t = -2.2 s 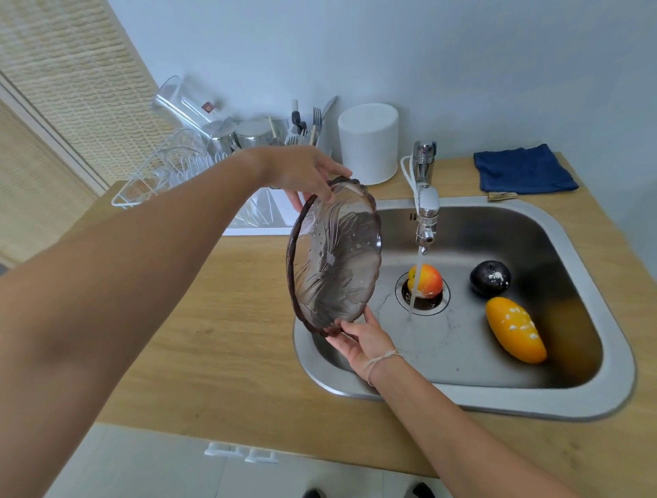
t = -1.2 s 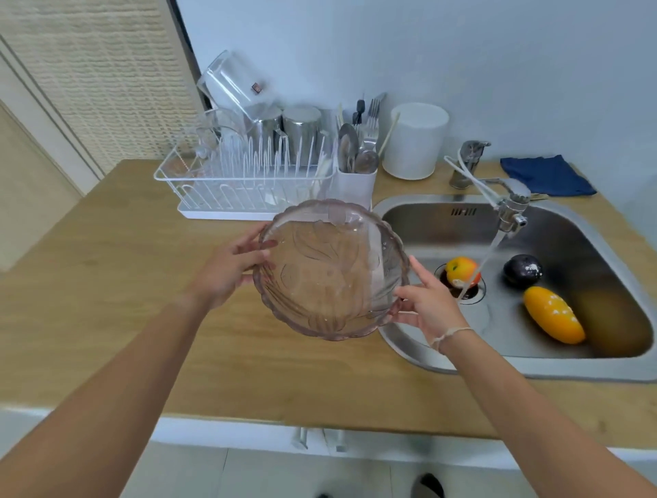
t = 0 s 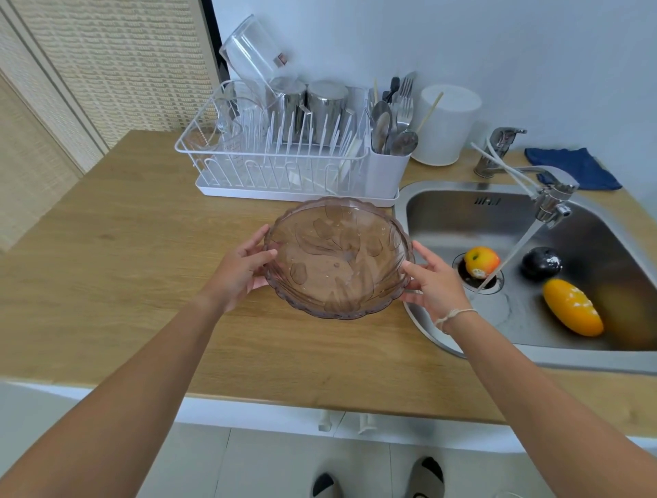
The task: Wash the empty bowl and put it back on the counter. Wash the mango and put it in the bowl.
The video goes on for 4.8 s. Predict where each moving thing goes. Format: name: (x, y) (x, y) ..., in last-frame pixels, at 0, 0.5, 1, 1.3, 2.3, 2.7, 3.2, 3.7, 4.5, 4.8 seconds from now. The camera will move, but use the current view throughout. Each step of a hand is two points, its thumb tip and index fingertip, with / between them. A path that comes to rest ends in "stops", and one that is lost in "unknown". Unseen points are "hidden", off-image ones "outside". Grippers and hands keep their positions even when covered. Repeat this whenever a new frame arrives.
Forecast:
brown glass bowl: (338, 258) (338, 259) (355, 256) stops
yellow mango: (572, 307) (572, 307) (572, 307) (572, 307) (559, 295) (547, 280) (514, 265) (515, 259) (513, 254) (509, 261)
left hand: (276, 255)/(269, 227) (276, 255)/(268, 228) (362, 209)/(362, 183) (433, 210)/(434, 186) (556, 198)/(556, 169) (558, 197)/(563, 169) (530, 207)/(526, 184) (494, 240)/(485, 237) (502, 266)/(496, 249) (487, 254)/(483, 262)
right hand: (402, 263)/(411, 239) (406, 264)/(413, 242) (497, 275)/(498, 257) (538, 286)/(531, 272) (557, 312)/(560, 277) (544, 296)/(546, 260) (516, 284)/(514, 241) (517, 275)/(517, 235) (536, 248)/(530, 239) (526, 259)/(524, 239)

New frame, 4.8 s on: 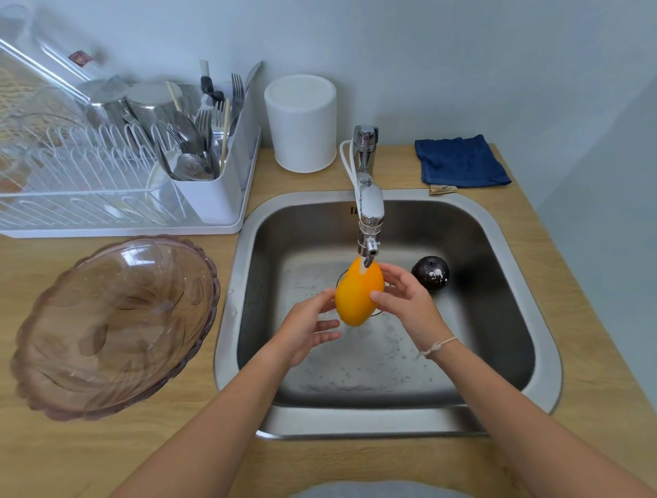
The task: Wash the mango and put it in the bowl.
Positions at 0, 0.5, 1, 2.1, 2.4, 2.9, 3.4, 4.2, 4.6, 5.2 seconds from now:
yellow mango: (359, 292) (358, 303) (356, 305) (354, 307) (359, 305) (360, 306) (365, 313) (359, 311) (352, 316) (343, 327)
left hand: (334, 285)/(342, 290) (347, 291)/(343, 281) (342, 292)/(341, 278) (333, 292)/(332, 284) (339, 302)/(336, 284) (334, 301)/(335, 290) (333, 303)/(329, 290) (326, 316)/(324, 297) (321, 316)/(319, 292) (309, 321)/(311, 295)
right hand: (370, 292)/(373, 265) (371, 300)/(374, 285) (372, 311)/(373, 287) (378, 308)/(378, 294) (391, 298)/(387, 296) (388, 306)/(387, 290) (386, 309)/(389, 294) (385, 315)/(387, 293) (381, 320)/(384, 298) (362, 338)/(371, 298)

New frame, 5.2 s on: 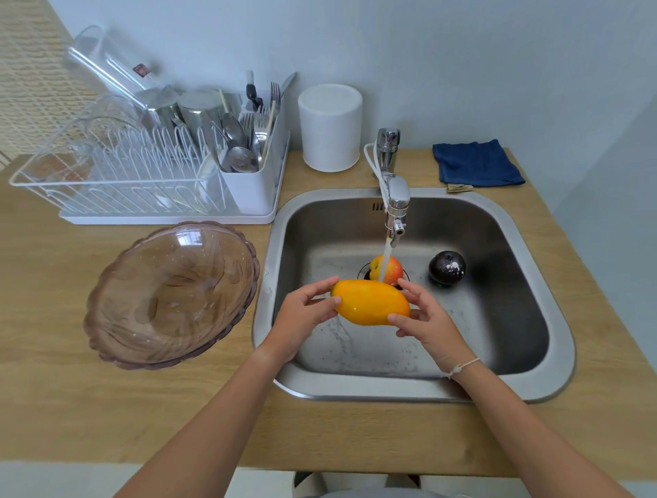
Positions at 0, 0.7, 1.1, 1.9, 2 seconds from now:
yellow mango: (371, 302) (271, 245) (197, 238) (187, 257) (186, 257)
left hand: (338, 298)/(339, 276) (129, 248)/(120, 229) (110, 302)/(99, 278) stops
right hand: (387, 315)/(395, 279) (295, 251)/(296, 232) (211, 238)/(219, 217) (197, 253)/(212, 230) (198, 252)/(214, 228)

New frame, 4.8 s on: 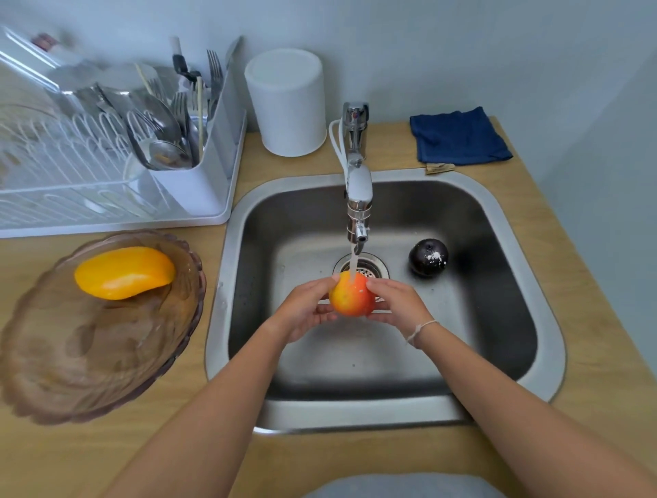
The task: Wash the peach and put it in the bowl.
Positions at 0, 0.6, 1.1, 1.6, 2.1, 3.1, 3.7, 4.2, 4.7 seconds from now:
left hand: (340, 276)/(347, 284) (345, 286)/(342, 277) (346, 287)/(343, 275) (344, 288)/(344, 271) (341, 284)/(337, 273) (345, 297)/(344, 272) (342, 287)/(342, 273) stops
right hand: (366, 284)/(361, 281) (368, 285)/(368, 278) (364, 295)/(365, 276) (370, 283)/(365, 285) (367, 291)/(366, 278) (369, 282)/(365, 290) (366, 287)/(364, 275) (360, 300)/(361, 274) (372, 283)/(364, 279)

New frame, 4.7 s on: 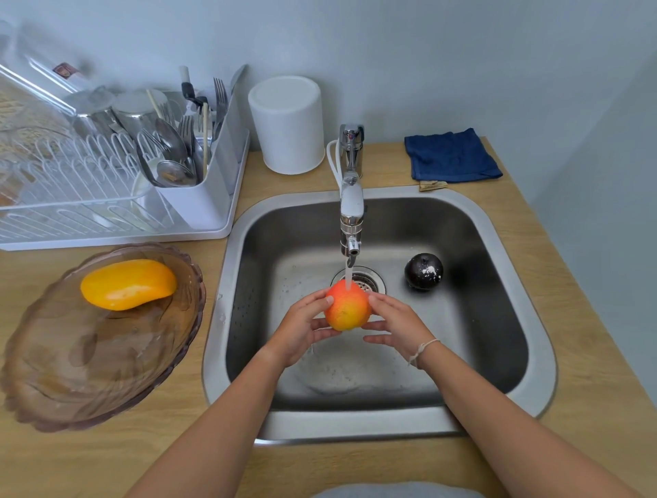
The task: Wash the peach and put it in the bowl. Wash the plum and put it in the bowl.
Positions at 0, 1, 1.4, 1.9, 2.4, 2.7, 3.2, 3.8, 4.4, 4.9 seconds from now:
red-orange peach: (348, 305) (342, 318) (339, 324) (337, 326) (237, 290) (141, 291) (100, 317) (81, 326) (69, 329) (69, 329)
left hand: (335, 297)/(340, 290) (324, 317)/(332, 300) (327, 327)/(325, 302) (312, 318)/(312, 299) (45, 307)/(46, 276) (17, 350)/(16, 312) (11, 364)/(8, 329) (16, 361)/(10, 329) outside (159, 266)/(154, 230)
right hand: (367, 296)/(359, 292) (352, 332)/(353, 299) (349, 343)/(349, 303) (346, 330)/(346, 306) (246, 291)/(249, 276) (135, 291)/(149, 271) (80, 324)/(105, 289) (49, 338)/(81, 292) (166, 321)/(172, 293) (411, 294)/(414, 279)

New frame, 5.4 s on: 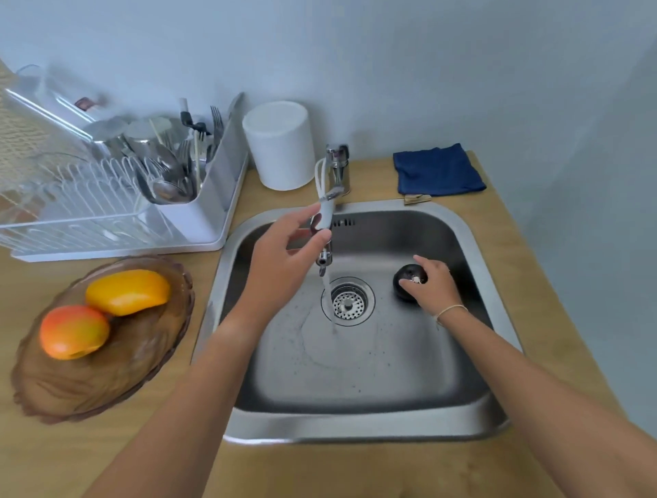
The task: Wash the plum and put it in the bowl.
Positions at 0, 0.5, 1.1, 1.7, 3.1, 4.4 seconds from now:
dark purple plum: (411, 282) (408, 287) (362, 313) (327, 307) (331, 317) (331, 322)
left hand: (327, 233)/(323, 202) (322, 234)/(321, 205) (319, 237)/(317, 207) (304, 308)/(307, 287) (316, 324)/(317, 300) (314, 330)/(318, 301)
right hand: (401, 282)/(414, 260) (400, 281)/(411, 270) (360, 303)/(362, 300) (330, 298)/(322, 305) (339, 310)/(333, 313) (332, 315)/(336, 306)

